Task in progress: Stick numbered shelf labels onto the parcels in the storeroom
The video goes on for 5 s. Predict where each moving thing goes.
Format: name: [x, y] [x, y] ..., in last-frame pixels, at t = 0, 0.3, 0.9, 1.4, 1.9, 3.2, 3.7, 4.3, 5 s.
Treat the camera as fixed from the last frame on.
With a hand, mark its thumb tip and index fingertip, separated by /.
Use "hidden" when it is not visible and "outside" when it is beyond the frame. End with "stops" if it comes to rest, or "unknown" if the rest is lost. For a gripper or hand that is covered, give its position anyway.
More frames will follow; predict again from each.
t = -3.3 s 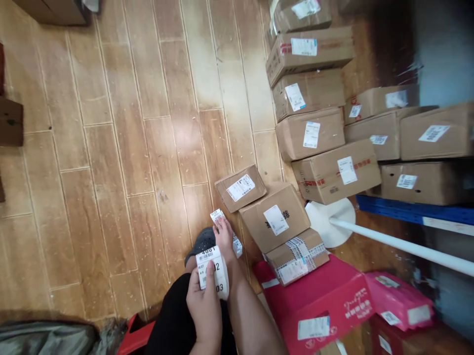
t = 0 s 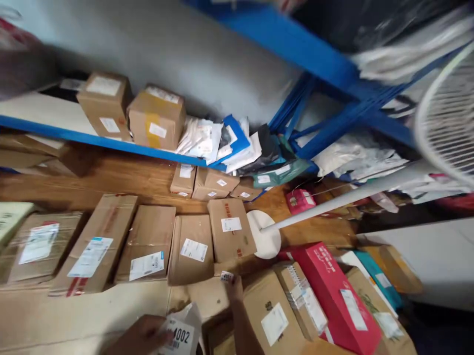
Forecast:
strip of numbered labels: [180, 335] [173, 323] [163, 307] [166, 317] [165, 318] [105, 353] [129, 340] [129, 334] [122, 325]
label 4002: [178, 336] [172, 318] [166, 297] [174, 297] [177, 291] hidden hidden hidden hidden
label 4003: hidden hidden [161, 312] [166, 314] [171, 306] [114, 339] [133, 328] [133, 322] [126, 307]
label 4004: hidden hidden hidden [160, 328] [164, 323] outside [124, 350] [126, 342] [120, 327]
right hand: [230, 270]/[233, 279] [239, 253]/[238, 259] [208, 276]/[209, 273] [171, 299]/[177, 300] [181, 287]/[181, 291] [192, 285]/[198, 287] [170, 297]/[172, 297] [164, 310]/[164, 308] [130, 301]/[134, 303]

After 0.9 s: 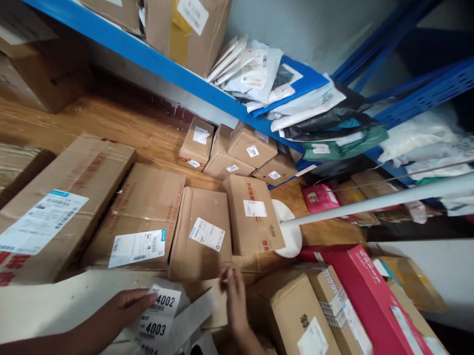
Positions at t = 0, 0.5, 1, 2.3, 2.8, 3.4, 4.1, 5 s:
strip of numbered labels: [159, 320] [160, 335] [159, 338] outside outside outside [74, 352] [68, 341]
label 4002: [164, 301] [175, 300] [181, 291] hidden hidden hidden hidden hidden
label 4003: [154, 329] [162, 330] [170, 316] outside outside [99, 345] [88, 316] [93, 292]
label 4004: hidden outside [157, 347] outside outside outside outside [75, 319]
left hand: [161, 292]/[166, 310] [177, 294]/[167, 308] [179, 316]/[182, 305] outside outside [97, 342]/outside [97, 313]/[106, 307] [89, 299]/[70, 316]
right hand: [228, 272]/[227, 267] [172, 305]/[179, 304] [188, 286]/[186, 291] [199, 281]/[205, 285] [167, 299]/[169, 297] [156, 321]/[156, 315] [98, 304]/[105, 306] [101, 289]/[107, 290]

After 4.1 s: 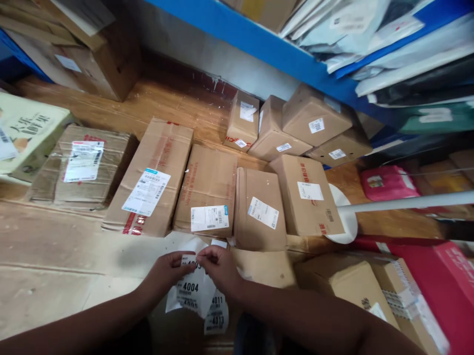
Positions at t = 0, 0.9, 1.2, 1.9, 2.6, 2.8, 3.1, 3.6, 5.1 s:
strip of numbered labels: [190, 286] [176, 277] [178, 286] [169, 281] [133, 292] [118, 287] [116, 286] [107, 286] [69, 273]
label 4003: [191, 264] [183, 248] [199, 242] hidden hidden hidden hidden hidden hidden
label 4004: [189, 289] [177, 264] [183, 275] [171, 266] [128, 267] [122, 256] [147, 239] hidden hidden
label 4005: hidden [172, 282] [175, 294] [160, 289] [125, 291] [118, 278] [109, 272] [105, 271] [78, 238]
left hand: [201, 264]/[198, 261] [183, 252]/[173, 262] [184, 267]/[173, 276] [171, 252]/[166, 265] [137, 263]/[132, 274] [126, 261]/[116, 277] [118, 267]/[113, 285] [107, 268]/[110, 279] [53, 238]/[90, 239]
right hand: [196, 257]/[199, 260] [187, 247]/[189, 248] [204, 238]/[203, 240] unknown

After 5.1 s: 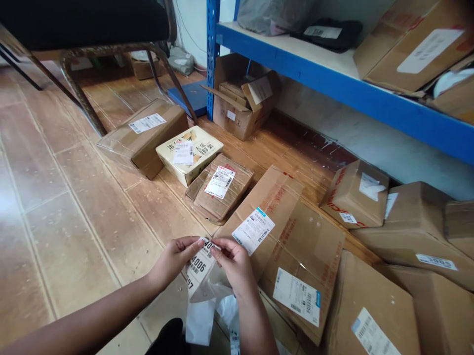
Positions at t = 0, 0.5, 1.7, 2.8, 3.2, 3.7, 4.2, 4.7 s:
strip of numbered labels: [199, 273] [187, 268] [173, 233] [171, 236] [169, 240] [170, 227] [186, 255] [192, 260]
label 4005: [210, 246] [199, 240] [207, 226] hidden hidden hidden hidden hidden
left hand: [208, 242]/[211, 249] [194, 239]/[199, 233] [184, 214]/[190, 219] [185, 222]/[189, 224] [186, 227]/[194, 226] [184, 214]/[186, 221] [197, 230]/[200, 229] [197, 232]/[195, 236]
right hand: [210, 247]/[209, 241] [200, 244]/[201, 237] [203, 217]/[206, 224] [201, 216]/[201, 221] [202, 216]/[210, 223] [199, 222]/[200, 221] [199, 237]/[199, 234] [199, 233]/[197, 239]

